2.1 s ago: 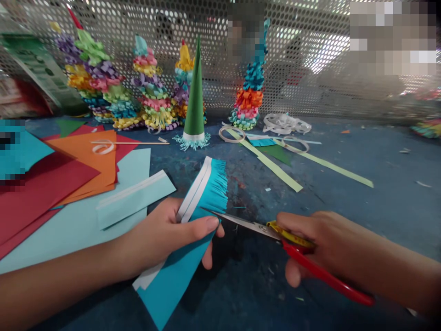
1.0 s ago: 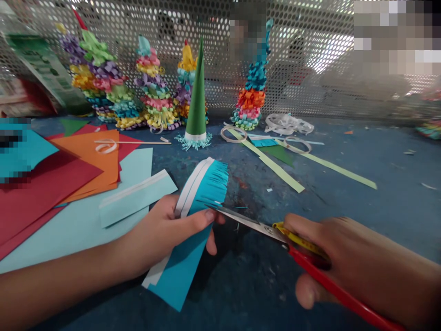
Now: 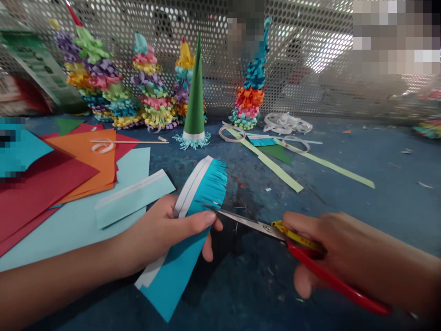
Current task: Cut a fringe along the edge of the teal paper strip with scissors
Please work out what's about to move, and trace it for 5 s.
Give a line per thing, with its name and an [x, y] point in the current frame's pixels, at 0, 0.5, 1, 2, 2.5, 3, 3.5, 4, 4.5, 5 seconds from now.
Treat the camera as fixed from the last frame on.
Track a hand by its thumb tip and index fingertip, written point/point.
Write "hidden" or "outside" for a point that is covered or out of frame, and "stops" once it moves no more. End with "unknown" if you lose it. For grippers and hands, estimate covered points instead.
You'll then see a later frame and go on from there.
scissors with red and yellow handles: [284, 235] [281, 238] [278, 239] [273, 234] [274, 234] [279, 237] [277, 237] [276, 234] [275, 236] [271, 236]
left hand: [230, 221]/[220, 234] [227, 230]/[219, 238] [230, 222]/[220, 241] [228, 222]/[221, 239] [227, 221]/[219, 235] [218, 209]/[209, 240] [219, 213]/[206, 244] [222, 214]/[214, 233] [229, 227]/[215, 240] [222, 224]/[215, 239]
right hand: [282, 270]/[293, 264] [278, 261]/[291, 266] [282, 271]/[290, 262] [269, 258]/[282, 254] [266, 269]/[284, 251] [265, 274]/[286, 256] [265, 269]/[287, 259] [264, 276]/[290, 253] [264, 275]/[290, 256] [260, 271]/[277, 253]

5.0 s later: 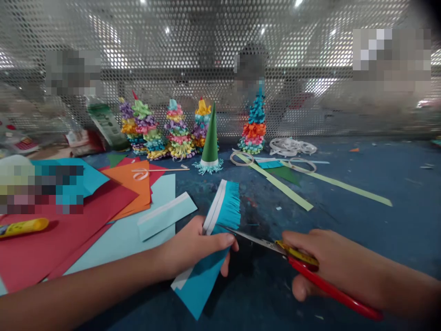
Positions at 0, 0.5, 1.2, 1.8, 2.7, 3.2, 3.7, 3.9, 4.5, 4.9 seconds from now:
scissors with red and yellow handles: [287, 252] [284, 244] [285, 246] [287, 255] [289, 250] [290, 255] [293, 258] [293, 259] stops
left hand: [241, 235]/[235, 250] [243, 234]/[237, 246] [245, 236]/[239, 246] [238, 235]/[232, 241] [233, 227]/[225, 239] [231, 226]/[222, 240] [235, 237]/[228, 247] [232, 236]/[228, 248] [234, 239]/[229, 256] [235, 242]/[228, 259]
right hand: [280, 286]/[294, 270] [271, 271]/[294, 261] [272, 265]/[284, 254] [285, 292]/[293, 274] [294, 300]/[296, 276] [286, 308]/[297, 277] [294, 300]/[299, 287] [296, 303]/[301, 285] [291, 293]/[305, 287] [291, 309]/[304, 291]

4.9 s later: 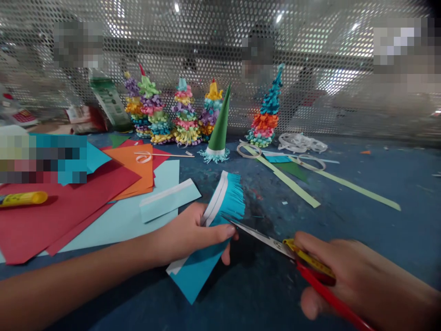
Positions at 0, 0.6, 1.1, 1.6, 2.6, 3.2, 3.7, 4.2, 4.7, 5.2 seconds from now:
teal paper strip with white edge: [209, 234] [209, 233] [209, 227] [211, 228] [210, 232] [211, 233] [211, 230] [210, 221] stops
scissors with red and yellow handles: [294, 254] [292, 251] [295, 252] [293, 251] [289, 248] [288, 249] [289, 247] [293, 244] [289, 243] [289, 244]
left hand: [242, 229]/[232, 246] [243, 228]/[233, 242] [236, 220]/[228, 236] [238, 219]/[229, 240] [243, 233]/[233, 242] [247, 231]/[235, 243] [242, 225]/[232, 238] [236, 215]/[228, 228] [237, 220]/[227, 228] [237, 218]/[227, 230]
right hand: [291, 299]/[305, 283] [282, 277]/[298, 273] [297, 293]/[297, 270] [280, 281]/[301, 270] [289, 273]/[301, 272] [293, 268]/[298, 268] [287, 277]/[303, 266] [290, 282]/[306, 263] [286, 265]/[300, 270] [286, 273]/[304, 266]

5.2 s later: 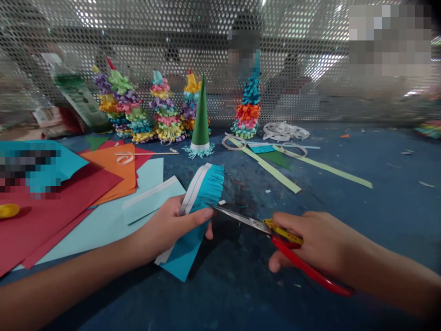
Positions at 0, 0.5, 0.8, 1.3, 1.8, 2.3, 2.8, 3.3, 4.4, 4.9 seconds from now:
left hand: [218, 212]/[209, 224] [219, 216]/[207, 241] [220, 217]/[208, 239] [220, 220]/[209, 237] [219, 222]/[209, 240] [214, 210]/[208, 222] [214, 212]/[208, 227] [218, 218]/[215, 237] [216, 214]/[214, 226] [216, 216]/[216, 227]
right hand: [269, 257]/[285, 249] [264, 267]/[285, 254] [269, 252]/[282, 251] [263, 267]/[283, 253] [263, 252]/[277, 243] [260, 265]/[285, 250] [266, 259]/[283, 255] [277, 268]/[286, 259] [283, 271]/[285, 264] [281, 259]/[281, 261]

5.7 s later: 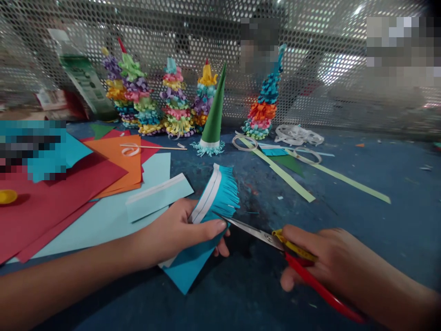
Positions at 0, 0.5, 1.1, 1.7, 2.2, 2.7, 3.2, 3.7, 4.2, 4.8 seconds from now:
scissors with red and yellow handles: [284, 246] [285, 251] [287, 248] [289, 250] [287, 247] [287, 251] [288, 252] [287, 254] [289, 253] [289, 250]
left hand: [233, 233]/[226, 237] [235, 232]/[225, 248] [235, 232]/[227, 242] [230, 221]/[224, 235] [230, 224]/[223, 240] [233, 237]/[226, 240] [233, 235]/[224, 245] [233, 232]/[223, 253] [233, 228]/[226, 246] [230, 220]/[222, 242]
right hand: [276, 270]/[288, 269] [278, 281]/[291, 276] [290, 279]/[295, 275] [287, 287]/[298, 280] [286, 269]/[296, 274] [293, 279]/[294, 280] [289, 287]/[297, 279] [294, 279]/[291, 281] [286, 284]/[295, 279] [286, 286]/[297, 282]

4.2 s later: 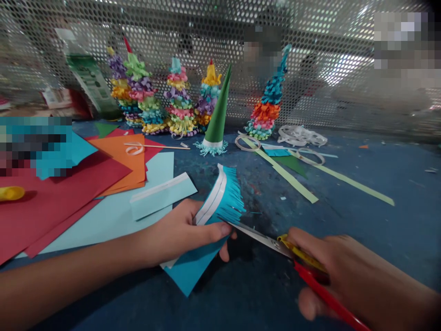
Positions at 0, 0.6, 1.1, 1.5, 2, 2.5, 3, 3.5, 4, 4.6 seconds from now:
teal paper strip with white edge: [207, 230] [207, 225] [207, 226] [207, 226] [209, 223] [208, 229] [207, 232] [205, 235] [204, 226] [200, 216]
scissors with red and yellow handles: [292, 253] [292, 250] [297, 251] [298, 253] [297, 252] [296, 254] [293, 254] [290, 254] [281, 246] [291, 230]
left hand: [237, 227]/[231, 245] [234, 219]/[226, 241] [237, 220]/[230, 239] [237, 221]/[230, 241] [235, 220]/[224, 249] [239, 223]/[232, 239] [242, 228]/[235, 241] [241, 233]/[234, 250] [235, 220]/[227, 239] [228, 195]/[220, 214]
right hand: [289, 284]/[298, 279] [289, 285]/[301, 282] [298, 274]/[307, 283] [298, 283]/[309, 285] [293, 282]/[301, 282] [300, 291]/[306, 287] [296, 287]/[304, 286] [282, 272]/[297, 281] [292, 267]/[287, 262] [288, 242]/[301, 245]

